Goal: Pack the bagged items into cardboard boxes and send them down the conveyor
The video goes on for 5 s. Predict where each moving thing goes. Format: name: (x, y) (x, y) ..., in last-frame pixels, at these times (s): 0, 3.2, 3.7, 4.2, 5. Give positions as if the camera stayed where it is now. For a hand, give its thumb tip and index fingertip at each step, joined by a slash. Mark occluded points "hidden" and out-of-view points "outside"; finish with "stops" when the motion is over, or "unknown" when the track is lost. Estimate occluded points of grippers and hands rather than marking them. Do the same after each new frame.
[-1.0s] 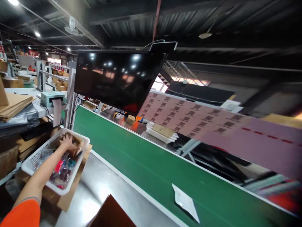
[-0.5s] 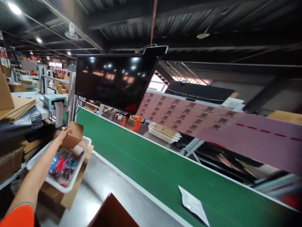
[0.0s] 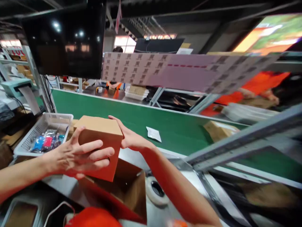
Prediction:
small plain cardboard box: (98, 146) (98, 170) stops
bunch of bagged blue, red and green items: (43, 143) (50, 136) (57, 119) (122, 173) (122, 186)
small bagged turquoise item: hidden hidden hidden (125, 148) (132, 154)
left hand: (88, 175)/(102, 164) (50, 141)/(48, 134) (54, 129)/(49, 114) (118, 187)/(122, 169) (94, 175)/(99, 167)
right hand: (116, 144)/(107, 115) (49, 136)/(50, 133) (55, 123)/(57, 114) (127, 190)/(125, 168) (131, 151)/(132, 148)

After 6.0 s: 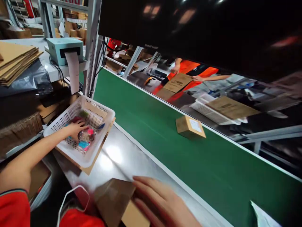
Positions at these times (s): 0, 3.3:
bunch of bagged teal and pink items: (84, 134) (77, 121)
left hand: (76, 143)/(88, 128) (79, 137)/(78, 135)
right hand: (122, 183)/(111, 167) (91, 122)/(89, 118)

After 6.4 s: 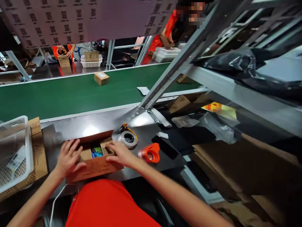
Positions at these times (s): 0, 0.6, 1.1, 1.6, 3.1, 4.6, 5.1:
large printed cardboard shipping box: (93, 158) (91, 161) (102, 159) (103, 159) (95, 162) stops
yellow tape dispenser with tape roll: (127, 137) (127, 137) (128, 139) (128, 137) (118, 153) (117, 156) (115, 156)
left hand: (86, 163)/(83, 149) (76, 169)/(79, 157) (81, 154)/(82, 145) (84, 154)/(83, 144) (110, 152)/(115, 151) (108, 149)/(109, 155) unknown
right hand: (106, 160)/(106, 146) (104, 168)/(103, 146) (128, 134)/(130, 130) (134, 142)/(133, 128) (129, 158)/(125, 148) (130, 159)/(124, 151) (130, 158)/(122, 150)

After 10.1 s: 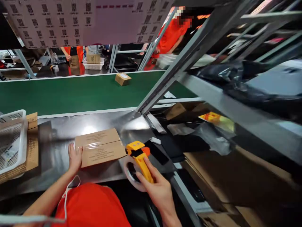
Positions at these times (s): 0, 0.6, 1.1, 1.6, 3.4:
large printed cardboard shipping box: (99, 148) (97, 147) (97, 147) (97, 147) (93, 109)
yellow tape dispenser with tape roll: (137, 165) (106, 176) (108, 161) (107, 158) (105, 152)
left hand: (80, 144)/(75, 141) (104, 154)/(98, 160) (98, 121)/(96, 125) (93, 124)/(93, 127) (88, 104)/(88, 106)
right hand: (138, 170)/(141, 158) (109, 187)/(107, 169) (108, 165)/(110, 154) (106, 159)/(109, 151) (105, 154)/(105, 148)

